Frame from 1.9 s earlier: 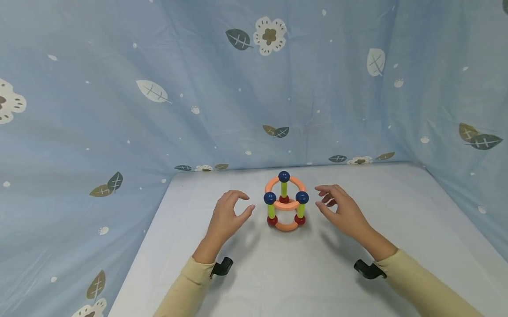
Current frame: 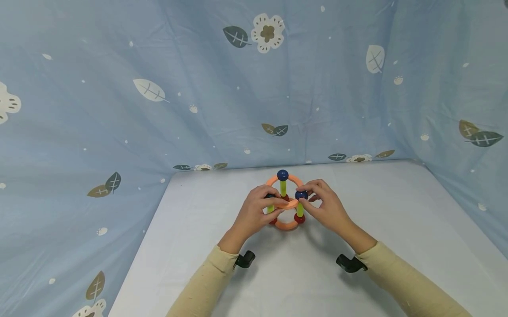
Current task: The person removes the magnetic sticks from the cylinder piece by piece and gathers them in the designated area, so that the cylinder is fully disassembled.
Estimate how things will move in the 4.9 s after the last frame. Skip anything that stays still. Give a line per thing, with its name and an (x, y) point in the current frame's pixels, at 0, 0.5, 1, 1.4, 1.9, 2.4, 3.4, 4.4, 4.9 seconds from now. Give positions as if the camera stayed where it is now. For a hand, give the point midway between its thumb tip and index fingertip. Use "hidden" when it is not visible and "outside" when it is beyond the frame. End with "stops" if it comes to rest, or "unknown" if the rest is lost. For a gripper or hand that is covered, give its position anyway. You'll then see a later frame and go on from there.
curved orange magnetic stick: (287, 204) (287, 204) (286, 204) (286, 204) (287, 205) (286, 205) (285, 206) (278, 206) (276, 206)

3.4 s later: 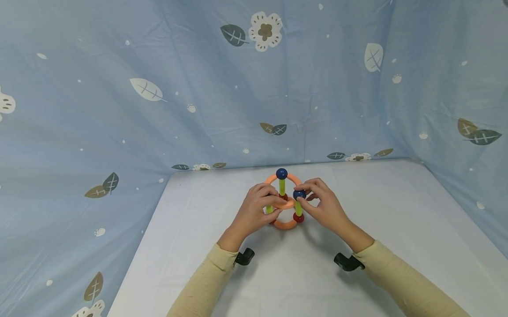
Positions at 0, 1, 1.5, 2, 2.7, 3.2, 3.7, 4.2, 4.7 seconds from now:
left hand: (283, 208) (283, 209) (280, 205) (268, 198) (259, 205) (262, 218) (266, 219) (267, 220) (273, 225)
right hand: (295, 197) (296, 196) (298, 194) (306, 195) (309, 208) (307, 216) (303, 219) (302, 219) (305, 213)

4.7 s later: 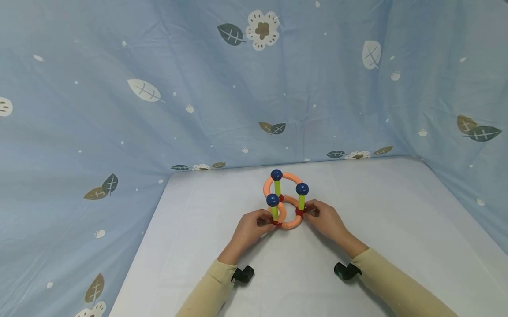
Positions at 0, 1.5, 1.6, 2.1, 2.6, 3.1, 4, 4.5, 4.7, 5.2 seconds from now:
curved orange magnetic stick: (283, 211) (298, 214) (298, 214) (298, 214) (298, 214) (298, 214) (298, 213) (298, 213) stops
curved orange magnetic stick: (267, 186) (271, 200) (271, 200) (271, 200) (271, 200) (271, 200) hidden hidden hidden hidden
dark blue magnetic ball: (272, 200) (287, 207) stops
left hand: (273, 225) (284, 230) (284, 230) (275, 226) (261, 213) (261, 202) (288, 207) stops
right hand: (304, 212) (304, 206) (305, 207) (307, 210) (306, 210) (300, 210) (293, 210) stops

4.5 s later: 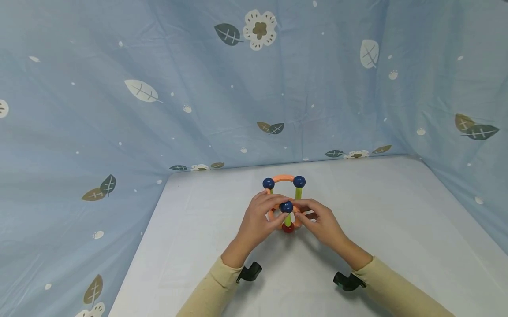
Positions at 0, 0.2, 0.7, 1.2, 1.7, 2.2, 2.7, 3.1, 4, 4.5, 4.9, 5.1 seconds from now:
curved orange magnetic stick: (297, 213) (297, 213) (301, 212) (308, 214) (325, 217) (348, 215) (357, 216) (357, 215) (358, 215) hidden hidden hidden
right hand: (292, 211) (291, 211) (293, 211) (303, 212) (321, 216) (342, 214) (351, 214) (352, 214) (353, 213) (349, 210) (344, 212) (339, 212)

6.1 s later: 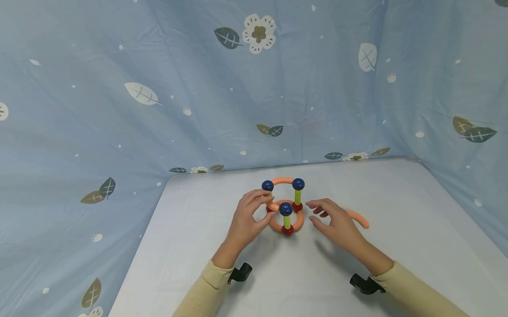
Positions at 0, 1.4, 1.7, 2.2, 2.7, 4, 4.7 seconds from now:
right hand: (308, 213) (282, 212) (283, 212) (283, 212) (283, 212) stops

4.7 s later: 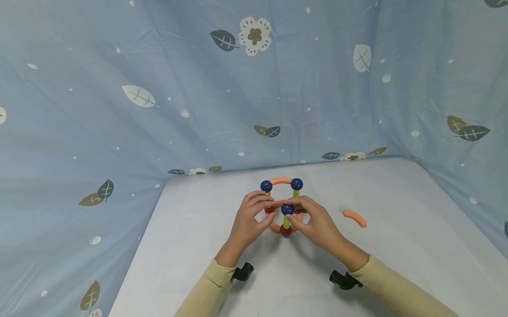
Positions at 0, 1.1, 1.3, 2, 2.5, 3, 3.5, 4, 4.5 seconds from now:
dark blue magnetic ball: (287, 209) (284, 206) (285, 206) (284, 206) (285, 207) (288, 205) (308, 208) (319, 195) (315, 185)
left hand: (275, 210) (277, 216) (281, 219) (285, 219) stops
right hand: (284, 212) (282, 210) (282, 209) (282, 209) (281, 209) (286, 207) (306, 208) (316, 196) (313, 186)

